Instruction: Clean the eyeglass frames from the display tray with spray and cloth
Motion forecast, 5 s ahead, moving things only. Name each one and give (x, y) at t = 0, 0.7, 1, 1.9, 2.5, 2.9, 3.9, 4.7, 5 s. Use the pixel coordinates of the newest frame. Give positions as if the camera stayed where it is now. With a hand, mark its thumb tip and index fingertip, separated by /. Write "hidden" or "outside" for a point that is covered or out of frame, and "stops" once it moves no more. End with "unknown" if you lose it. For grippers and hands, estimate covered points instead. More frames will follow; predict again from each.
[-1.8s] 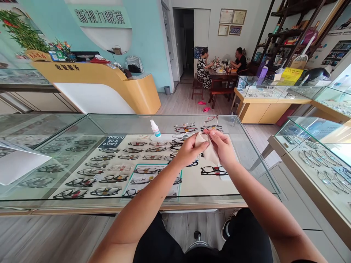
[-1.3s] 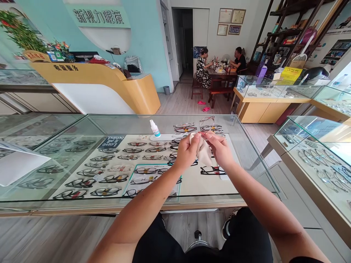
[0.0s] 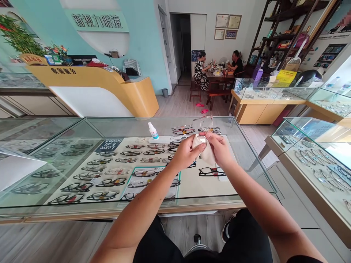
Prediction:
clear pink eyeglasses: (203, 133) (223, 122) (222, 125) (209, 132) (197, 132) (195, 108) (195, 82) (197, 80) (191, 77)
beige cleaning cloth: (203, 148) (177, 129) (150, 129) (141, 151) stops
left hand: (206, 143)/(205, 140) (163, 118)/(168, 125) (143, 113)/(149, 121) (186, 135)/(178, 117) (198, 143)/(192, 126) (191, 114)/(176, 89) (191, 96)/(164, 66) (193, 97)/(159, 66) (187, 93)/(158, 67)
right hand: (205, 134)/(202, 139) (225, 124)/(221, 125) (225, 124)/(222, 127) (211, 138)/(211, 142) (209, 137)/(204, 135) (242, 84)/(237, 88) (211, 99)/(222, 69) (214, 97)/(227, 64) (214, 97)/(220, 68)

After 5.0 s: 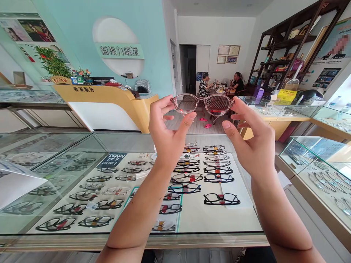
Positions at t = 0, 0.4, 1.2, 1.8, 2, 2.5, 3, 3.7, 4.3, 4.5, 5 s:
clear pink eyeglasses: (202, 104) (208, 111) (209, 111) (209, 111) (210, 112) (211, 112) (214, 110) (213, 112) (212, 112) stops
left hand: (198, 119)/(172, 96) (205, 125)/(177, 101) (205, 123)/(178, 99) (205, 124)/(179, 99) (206, 125)/(180, 100) (206, 124)/(182, 101) (206, 122)/(187, 106) (209, 126)/(183, 107) (207, 128)/(182, 105) (207, 125)/(181, 103) (205, 123)/(181, 101)
right hand: (225, 124)/(230, 97) (217, 124)/(228, 108) (220, 124)/(231, 105) (217, 125)/(227, 109) (217, 126)/(229, 110) (219, 125)/(229, 112) (226, 124)/(240, 99) (226, 124)/(235, 101) (223, 125)/(231, 104) (223, 125)/(233, 104) (225, 125)/(236, 102)

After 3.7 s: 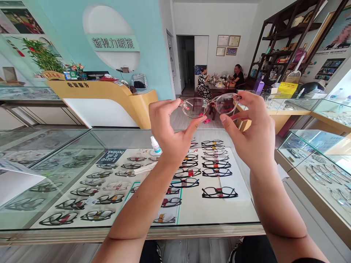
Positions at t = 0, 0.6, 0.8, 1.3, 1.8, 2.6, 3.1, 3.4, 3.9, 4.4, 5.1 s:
left hand: (206, 120)/(178, 101) (204, 122)/(177, 98) (204, 119)/(176, 96) (202, 117)/(175, 94) (202, 117)/(175, 93) (199, 116)/(170, 93) (201, 119)/(172, 95) stops

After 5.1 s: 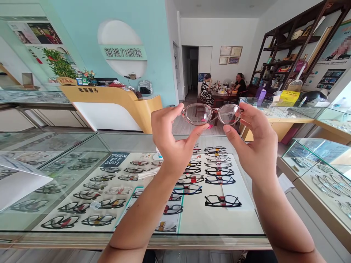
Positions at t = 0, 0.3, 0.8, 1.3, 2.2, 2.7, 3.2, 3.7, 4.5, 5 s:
clear pink eyeglasses: (213, 114) (213, 113) (214, 115) (211, 111) (211, 114) (208, 111) (209, 114) (203, 154) (203, 154) (202, 158)
left hand: (209, 126)/(182, 105) (209, 125)/(184, 105) (209, 127)/(183, 106) (202, 120)/(183, 102) (204, 126)/(179, 103) (201, 123)/(174, 99) (204, 124)/(184, 106) (197, 158)/(182, 148) (196, 161)/(184, 148) (197, 162)/(187, 148)
right hand: (227, 129)/(236, 105) (228, 128)/(238, 104) (226, 128)/(234, 105) (228, 128)/(239, 104) (225, 128)/(232, 107) (231, 127)/(234, 102) (232, 126)/(233, 102) (228, 154)/(221, 148) (222, 163)/(217, 155) (223, 162)/(213, 159)

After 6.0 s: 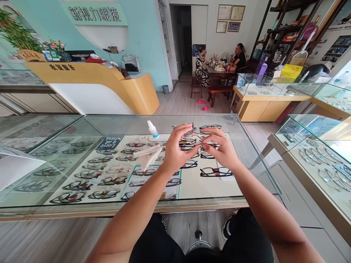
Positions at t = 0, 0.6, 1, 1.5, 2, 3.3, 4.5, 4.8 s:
clear pink eyeglasses: (197, 139) (197, 139) (199, 137) (197, 134) (202, 142) (202, 148) (217, 162) (215, 164)
dark blue eyeglasses: (207, 155) (207, 155) (207, 155) (207, 155) (207, 155) (207, 155) (207, 155) (231, 156)
left hand: (198, 143)/(193, 128) (197, 145)/(192, 127) (196, 142)/(187, 129) (198, 138)/(196, 139) (203, 143)/(200, 144) (203, 151)/(200, 151) (214, 160)/(212, 161) (212, 151)/(211, 152)
right hand: (203, 145)/(202, 147) (201, 145)/(199, 147) (203, 141)/(202, 143) (200, 147)/(196, 141) (207, 135)/(206, 131) (206, 141)/(203, 131) (241, 119)/(249, 132) (242, 118)/(248, 131)

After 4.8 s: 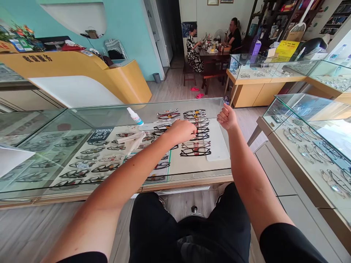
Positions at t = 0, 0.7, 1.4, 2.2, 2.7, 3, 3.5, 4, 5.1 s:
dark blue eyeglasses: (197, 136) (199, 130) (175, 115) (177, 119) (180, 118) (180, 121) (185, 124) (161, 110) (192, 115)
left hand: (192, 135)/(193, 136) (196, 130)/(195, 131) (165, 114)/(168, 119) (168, 117)/(170, 120) (173, 121)/(174, 123) (174, 121)/(174, 124) (178, 125)/(178, 127) (156, 111)/(157, 115) (138, 113)/(125, 109)
right hand: (222, 102)/(229, 115) (224, 102)/(232, 113) (169, 125)/(174, 124) (173, 124)/(180, 130) (199, 107)/(201, 107) (182, 121)/(187, 120) (186, 124)/(190, 114) (185, 119)/(188, 123) (182, 120)/(181, 126)

